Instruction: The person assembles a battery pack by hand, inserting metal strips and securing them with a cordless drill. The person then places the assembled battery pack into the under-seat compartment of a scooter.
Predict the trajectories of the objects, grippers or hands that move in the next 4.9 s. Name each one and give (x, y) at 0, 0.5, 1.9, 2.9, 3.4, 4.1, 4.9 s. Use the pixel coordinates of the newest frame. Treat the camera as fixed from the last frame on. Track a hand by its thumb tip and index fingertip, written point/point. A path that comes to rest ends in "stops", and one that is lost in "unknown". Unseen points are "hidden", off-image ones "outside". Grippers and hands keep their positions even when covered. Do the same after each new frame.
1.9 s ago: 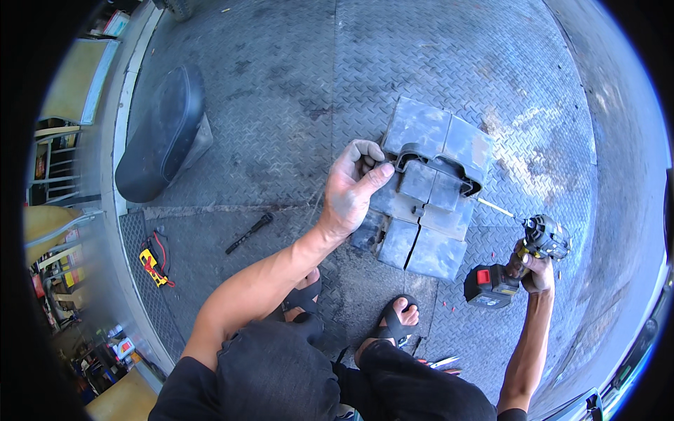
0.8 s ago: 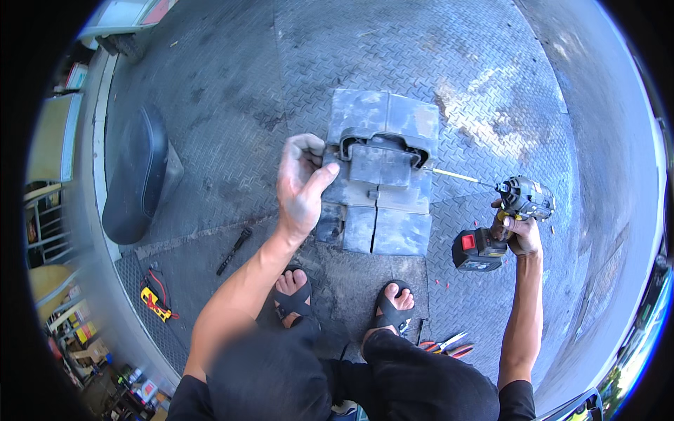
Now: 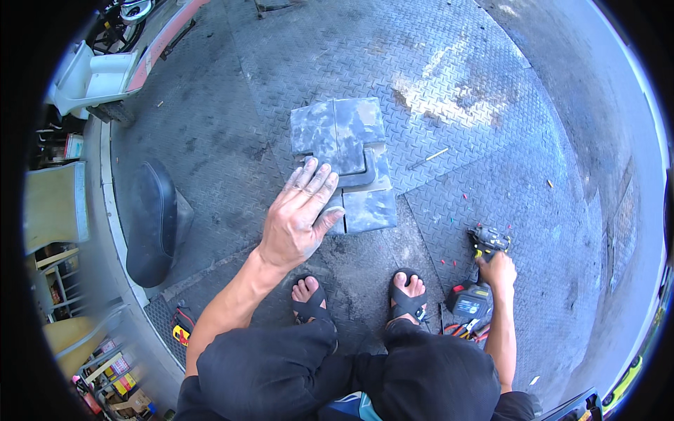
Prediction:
gray battery pack with handle: (345, 163) (345, 163) (341, 173) (357, 176) (371, 169) hidden hidden
left hand: (339, 209)/(334, 177) (314, 193)/(321, 156) (337, 242)/(330, 230) (181, 420)/(197, 238) (262, 113)/(262, 135) unknown
right hand: (477, 254)/(493, 258) (430, 178)/(427, 175) (336, 142)/(355, 132) (339, 213)/(354, 204) (355, 206)/(371, 216) unknown

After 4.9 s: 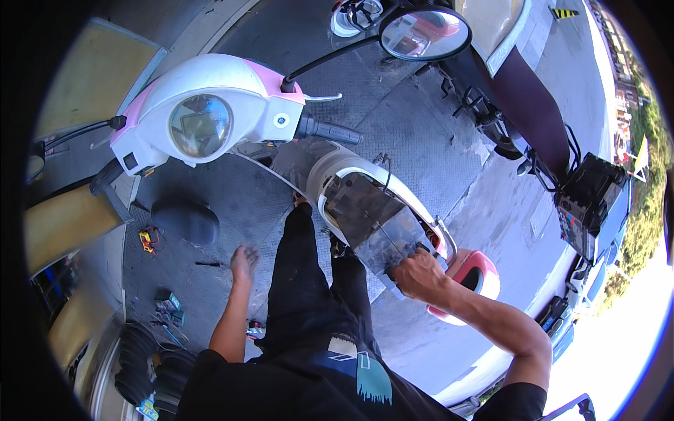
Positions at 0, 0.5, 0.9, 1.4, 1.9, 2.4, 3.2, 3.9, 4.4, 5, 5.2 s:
gray battery pack with handle: (377, 226) (379, 219) (374, 216) (366, 211) (368, 208) (356, 205) (363, 207) (363, 207) (363, 207) (366, 209) (371, 212)
gray power cable with plug: (388, 174) (388, 174) (388, 174) (388, 174) (388, 174) (388, 174) (388, 174) (387, 216) (387, 228) (371, 228) (369, 224)
left hand: (243, 245)/(251, 246) (276, 290)/(278, 289) (339, 240)/(352, 244) (359, 236)/(359, 236) (292, 271)/(296, 271) (292, 260)/(298, 258) (370, 185)/(373, 176) (385, 219)/(381, 215) (404, 221)/(402, 222) (378, 200)/(384, 199) (382, 202)/(388, 201)
right hand: (401, 277)/(405, 279) (410, 262)/(411, 261) (409, 262)/(409, 262) (392, 247)/(393, 247) (376, 227)/(378, 229) (365, 223)/(366, 223) (366, 230)/(372, 217) (344, 256)/(340, 248) (373, 234)/(373, 232) (384, 234)/(378, 227) (378, 231)/(375, 224)

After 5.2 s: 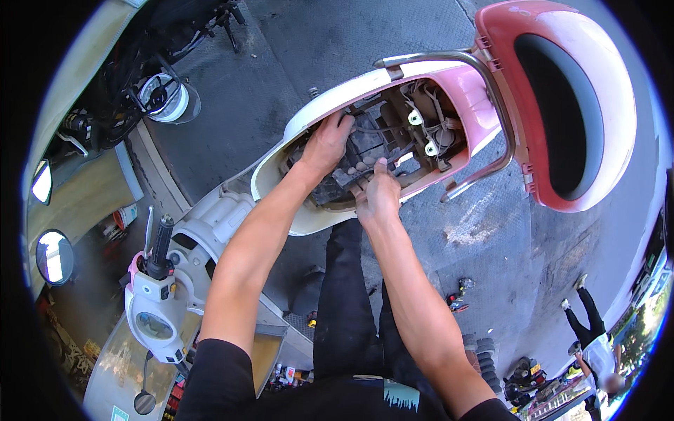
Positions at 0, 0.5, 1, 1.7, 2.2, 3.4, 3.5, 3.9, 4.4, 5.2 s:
gray battery pack with handle: (356, 153) (340, 160) (359, 149) (362, 161) (367, 160) (416, 164) (416, 164) (365, 153) (357, 147) (356, 152)
gray power cable with plug: (360, 172) (369, 176) (374, 171) (355, 170) (366, 170) (376, 164) (365, 170) (359, 172) (358, 178) (361, 173)
left hand: (347, 131)/(349, 122) (366, 115)/(361, 103) (373, 137)/(374, 112) (370, 130)/(370, 102) (370, 128)/(367, 102) (395, 152)/(395, 155) (379, 141)/(379, 150) (333, 154)/(331, 156) (344, 135)/(341, 143) (344, 121)/(338, 117)
right hand: (382, 159)/(368, 160) (383, 169)/(369, 170) (364, 177)/(370, 179) (364, 176)/(355, 172) (376, 172)/(362, 169) (367, 177)/(358, 168) (365, 176)/(360, 168) (377, 166)/(385, 170) (392, 166)/(406, 165) (375, 184)/(386, 186)

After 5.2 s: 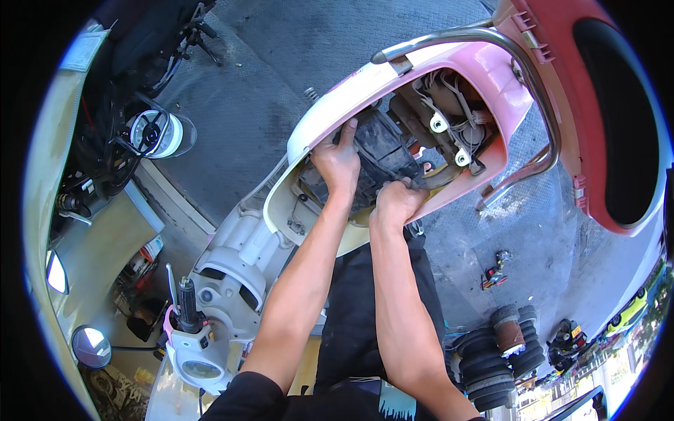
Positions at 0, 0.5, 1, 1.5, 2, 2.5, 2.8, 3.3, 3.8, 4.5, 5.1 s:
gray power cable with plug: (381, 174) (386, 172) (388, 171) (380, 161) (365, 161) (376, 151) (380, 145) (386, 147) (379, 151) (369, 144) (370, 138)
left hand: (350, 124)/(343, 119) (361, 139)/(350, 123) (365, 150)/(350, 123) (386, 188)/(357, 142) (360, 181)/(342, 163) (368, 181)/(357, 168) (367, 183)/(354, 160) (368, 179)/(359, 160) (412, 191)/(404, 184) (401, 183)/(399, 183) (402, 179)/(403, 178)
right hand: (399, 183)/(410, 182) (403, 182)/(422, 169) (417, 175)/(435, 167) (426, 176)/(444, 165) (408, 173)/(417, 173) (409, 175)/(418, 179) (416, 176)/(418, 176) (425, 176)/(429, 176) (418, 175)/(419, 166) (413, 173)/(417, 174) (418, 166)/(422, 165)

